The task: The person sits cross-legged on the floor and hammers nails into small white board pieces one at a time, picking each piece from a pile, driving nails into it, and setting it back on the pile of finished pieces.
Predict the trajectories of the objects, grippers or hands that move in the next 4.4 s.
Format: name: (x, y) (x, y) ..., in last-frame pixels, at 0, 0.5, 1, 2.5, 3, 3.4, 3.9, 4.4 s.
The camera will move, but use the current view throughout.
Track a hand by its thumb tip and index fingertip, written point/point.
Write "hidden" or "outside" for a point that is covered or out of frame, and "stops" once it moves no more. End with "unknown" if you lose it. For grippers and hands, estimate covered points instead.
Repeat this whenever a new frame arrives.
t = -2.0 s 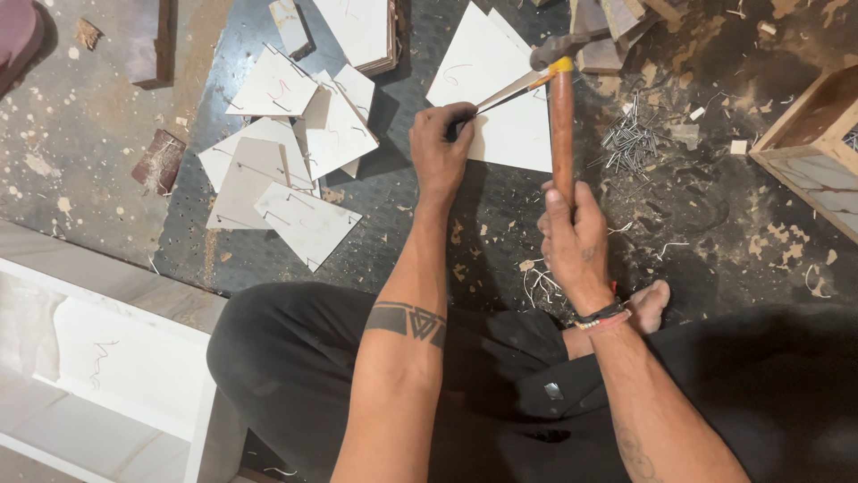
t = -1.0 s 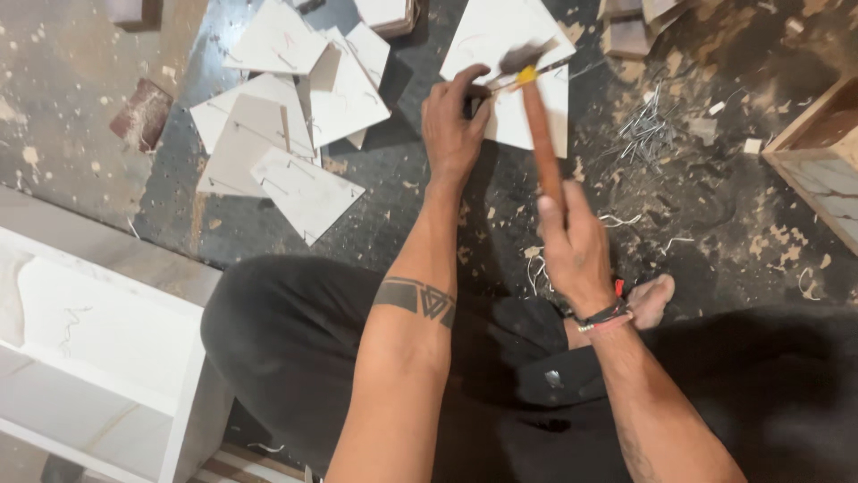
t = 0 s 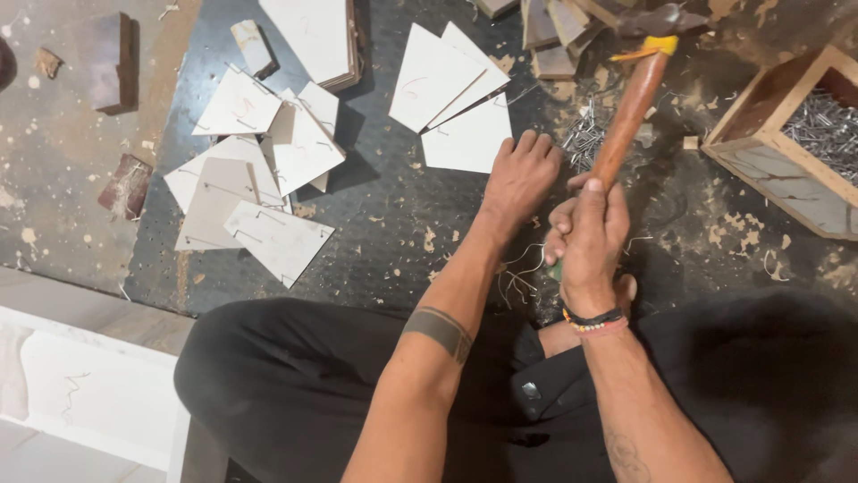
wooden-handled hammer with yellow tape: (626, 121) (639, 131) (633, 149) (569, 202) (533, 217) (536, 209) (564, 205) (598, 191)
left hand: (550, 166)/(550, 157) (537, 165)/(541, 156) (542, 144)/(541, 134) (500, 175)/(499, 137) (501, 169)/(498, 133) (503, 169)/(500, 133) (503, 165)/(503, 135) (545, 145)/(552, 128)
right hand: (598, 182)/(574, 187) (609, 194)/(583, 193) (604, 208)/(581, 207) (536, 277)/(539, 279) (530, 270)/(537, 273) (539, 264)/(549, 264) (551, 260)/(549, 265) (604, 261)/(556, 238)

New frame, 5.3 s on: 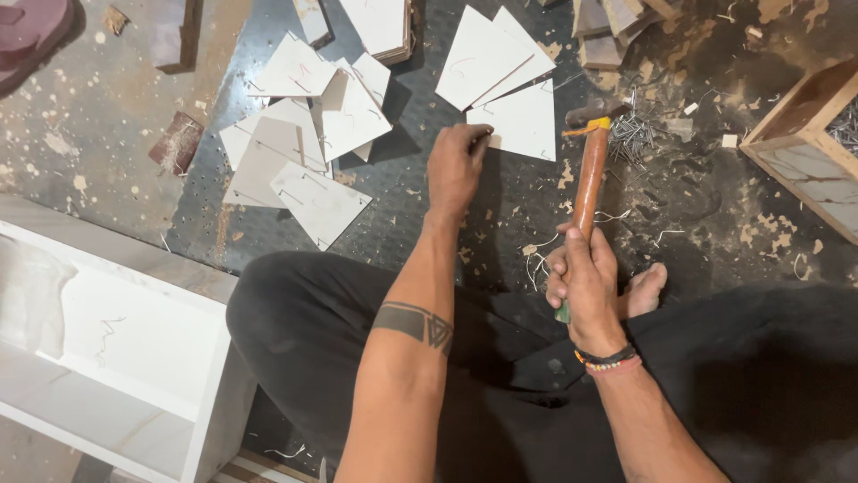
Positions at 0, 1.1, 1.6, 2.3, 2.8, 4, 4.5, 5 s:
wooden-handled hammer with yellow tape: (590, 184) (525, 187) (531, 186) (606, 162) (614, 162) (639, 163) (698, 177) (607, 174)
white trapezoid board piece: (519, 123) (523, 119) (525, 119) (444, 33) (331, 76) stops
white trapezoid board piece: (523, 56) (523, 56) (523, 56) (523, 56) (523, 56) (521, 101) stops
left hand: (488, 138)/(488, 129) (496, 145)/(492, 133) (495, 145)/(492, 136) (432, 91)/(425, 86) (423, 91)/(412, 57) (481, 147)/(467, 126) (601, 184)/(607, 176) (517, 124)/(512, 112)
right hand: (574, 232)/(559, 233) (528, 233)/(537, 227) (530, 244)/(536, 242) (578, 216)/(571, 220) (585, 216)/(572, 217) (604, 214)/(588, 211) (649, 218)/(632, 213) (594, 214)/(571, 217)

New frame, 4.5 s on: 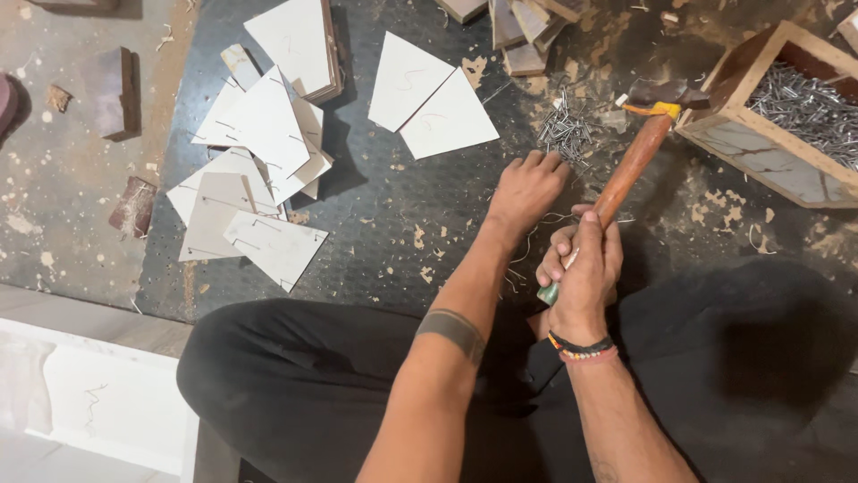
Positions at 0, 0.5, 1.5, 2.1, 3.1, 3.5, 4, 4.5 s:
wooden-handled hammer with yellow tape: (630, 169) (547, 177) (534, 172) (534, 169) (594, 148) (589, 145) (555, 150) (529, 158)
white trapezoid board piece: (449, 118) (449, 118) (449, 98) stops
left hand: (555, 182)/(560, 173) (459, 138)/(453, 127) (483, 128)/(480, 117) (486, 128)/(482, 119) (556, 194)/(561, 175) (534, 186)/(524, 174) (424, 137)/(423, 127) (433, 141)/(431, 134)
right hand: (591, 215)/(576, 212) (540, 217)/(521, 222) (519, 220)/(513, 225) (518, 227)/(522, 222) (554, 217)/(546, 207) (550, 217)/(541, 207) (531, 215)/(521, 208) (514, 220)/(508, 217)

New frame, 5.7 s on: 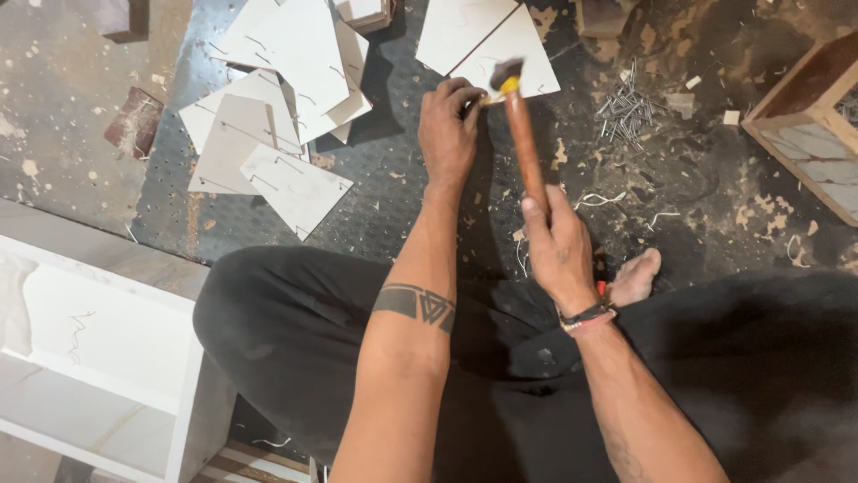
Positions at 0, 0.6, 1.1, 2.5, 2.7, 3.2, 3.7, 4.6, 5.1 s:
wooden-handled hammer with yellow tape: (524, 148) (629, 116) (616, 117) (628, 121) (616, 120) (618, 131) (604, 131) (575, 121) (600, 121)
white trapezoid board piece: (507, 56) (523, 101) (536, 116) (517, 63) (517, 63) (517, 63) (514, 53) stops
left hand: (482, 101)/(479, 91) (478, 93)/(480, 75) (531, 155)/(507, 97) (567, 124)/(567, 116) (536, 130)/(527, 122) (524, 93)/(519, 74) (546, 77)/(544, 66) stops
right hand: (528, 199)/(533, 198) (591, 180)/(576, 174) (578, 181)/(566, 177) (580, 184)/(572, 177) (572, 185)/(564, 179) (576, 187)/(570, 183) (566, 187)/(559, 181) (566, 181)/(563, 181) (580, 179)/(570, 179)

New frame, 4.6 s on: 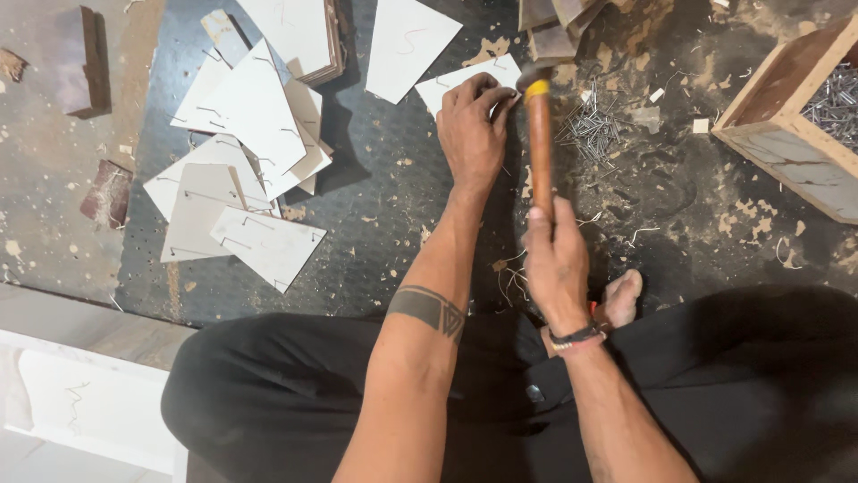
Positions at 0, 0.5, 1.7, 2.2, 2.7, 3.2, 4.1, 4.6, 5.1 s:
wooden-handled hammer with yellow tape: (540, 148) (565, 147) (554, 151) (548, 154) (536, 179) (537, 187) (547, 166) (516, 192) (526, 187)
white trapezoid board piece: (469, 83) (473, 87) (473, 98) (473, 94) (473, 96) (474, 96) (477, 94) (488, 96) (491, 97)
left hand: (511, 103)/(506, 92) (507, 104)/(507, 91) (458, 130)/(459, 119) (471, 144)/(469, 131) (473, 146)/(468, 117) (476, 148)/(469, 115) (476, 151)/(469, 127) (475, 154)/(477, 135) (472, 155)/(481, 136)
right hand: (538, 210)/(536, 207) (551, 207)/(542, 206) (540, 203)/(526, 208) (530, 208)/(522, 213) (525, 257)/(524, 249) (527, 260)/(532, 251) (537, 231)/(533, 236) (519, 247)/(522, 240) (523, 248)/(521, 244)

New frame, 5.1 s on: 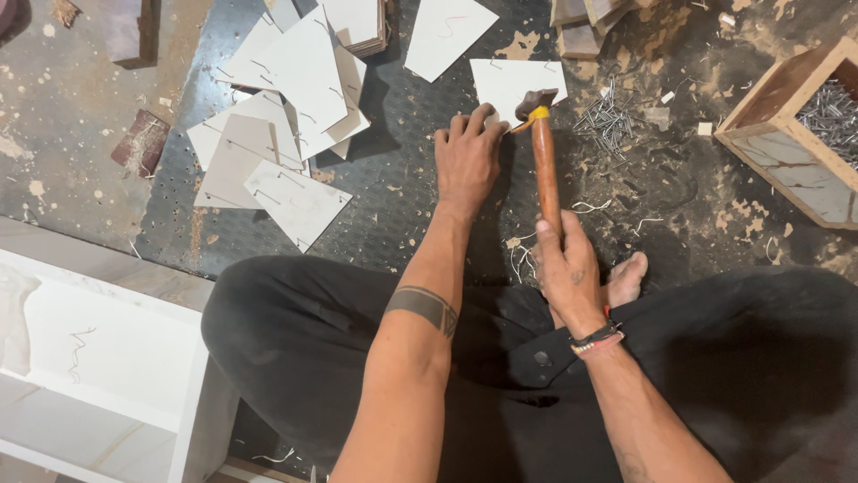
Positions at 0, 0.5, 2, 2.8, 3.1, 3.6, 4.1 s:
wooden-handled hammer with yellow tape: (546, 168) (563, 155) (522, 177) (554, 151) (592, 139) (592, 142) (612, 147)
white trapezoid board piece: (516, 89) (513, 87) (511, 86) (504, 86) (483, 26) (320, 48) (319, 65)
left hand: (493, 142)/(503, 125) (505, 128)/(500, 121) (487, 142)/(481, 104) (493, 134)/(491, 122) (458, 82)/(453, 72) (355, 72)/(336, 56) (457, 112)/(432, 69)
right hand: (539, 224)/(535, 223) (551, 211)/(544, 211) (530, 224)/(538, 221) (544, 214)/(539, 212) (567, 199)/(559, 197) (567, 198)/(556, 195) (580, 200)/(567, 194)

